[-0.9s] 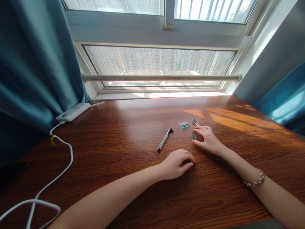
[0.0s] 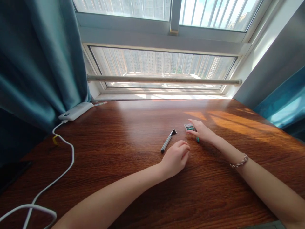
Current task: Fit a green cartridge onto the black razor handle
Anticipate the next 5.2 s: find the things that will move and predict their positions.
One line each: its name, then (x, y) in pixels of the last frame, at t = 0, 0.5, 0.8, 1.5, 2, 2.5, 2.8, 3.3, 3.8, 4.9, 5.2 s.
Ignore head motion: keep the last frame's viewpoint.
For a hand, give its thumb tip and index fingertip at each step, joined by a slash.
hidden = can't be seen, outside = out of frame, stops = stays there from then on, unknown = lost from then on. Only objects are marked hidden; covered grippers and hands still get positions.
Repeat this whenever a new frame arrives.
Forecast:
green razor cartridge: (198, 139) (198, 138) (193, 135) (189, 146) (189, 147) (197, 133) (196, 136) (191, 142) (191, 143) (198, 141) (198, 141)
black and silver razor handle: (168, 141) (169, 136) (177, 141) (177, 146) (177, 146) (183, 147) (181, 148) (176, 147) (176, 147) (187, 155) (187, 155)
left hand: (188, 151)/(191, 153) (170, 139)/(166, 141) (181, 137)/(177, 140) (186, 143)/(184, 147) (185, 143)/(184, 148) (187, 143)/(187, 147) (188, 146)/(184, 152) (187, 144)/(188, 149) (188, 146)/(189, 150) (189, 145)/(191, 163) (189, 146)/(189, 164)
right hand: (189, 132)/(187, 121) (197, 143)/(194, 133) (196, 138)/(190, 130) (188, 153)/(190, 133) (187, 155)/(189, 134) (200, 138)/(198, 128) (199, 141)/(194, 129) (194, 147)/(189, 134) (194, 150)/(189, 135) (201, 148)/(192, 136) (201, 149)/(192, 136)

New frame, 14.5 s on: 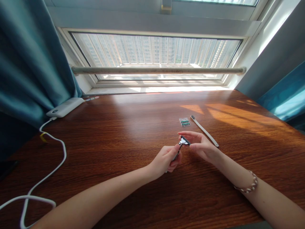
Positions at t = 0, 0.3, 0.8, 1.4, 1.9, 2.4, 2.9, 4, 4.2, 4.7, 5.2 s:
green razor cartridge: (186, 141) (186, 140) (184, 138) (168, 124) stops
black and silver razor handle: (176, 156) (176, 156) (174, 155) (165, 143) stops
clear pack of spare cartridges: (185, 122) (185, 122) (185, 122) (185, 122) (183, 123) (224, 115) (235, 119) (242, 119) stops
white toothbrush: (205, 131) (205, 131) (205, 131) (205, 131) (205, 131) (205, 131) (205, 131) (205, 130) (206, 130) (227, 124) (232, 124)
left hand: (180, 144)/(178, 162) (179, 144)/(178, 162) (177, 142)/(178, 160) (165, 131)/(170, 138) (167, 131)/(171, 137) (166, 131)/(172, 136) (167, 131)/(172, 136) (167, 132)/(173, 137) stops
right hand: (189, 147)/(180, 134) (189, 147)/(181, 134) (188, 144)/(181, 132) (196, 127)/(195, 126) (181, 125)/(186, 119) (221, 117)/(231, 110) (232, 121)/(242, 115) (204, 131)/(202, 130) (205, 131)/(203, 131) (225, 123)/(224, 127) (229, 122)/(228, 126)

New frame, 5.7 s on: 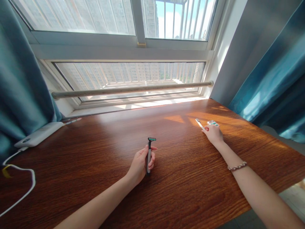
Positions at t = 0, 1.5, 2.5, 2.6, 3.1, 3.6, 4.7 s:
green razor cartridge: (152, 139) (152, 139) (150, 143) (150, 143) (198, 116) (203, 122) (203, 121)
black and silver razor handle: (149, 157) (149, 157) (156, 159) (158, 158) (204, 126) (210, 129) (211, 128)
white toothbrush: (205, 130) (215, 129) stops
left hand: (150, 147)/(156, 149) (150, 146)/(156, 149) (152, 149)/(155, 153) (153, 150)/(157, 154) (159, 153)/(165, 152) (160, 154)/(168, 156) (160, 154)/(167, 156)
right hand: (203, 130)/(205, 132) (213, 129)/(217, 128) (155, 169)/(157, 171) (158, 166)/(158, 169) (205, 128)/(206, 127) (211, 130)/(213, 129) (212, 130)/(211, 129)

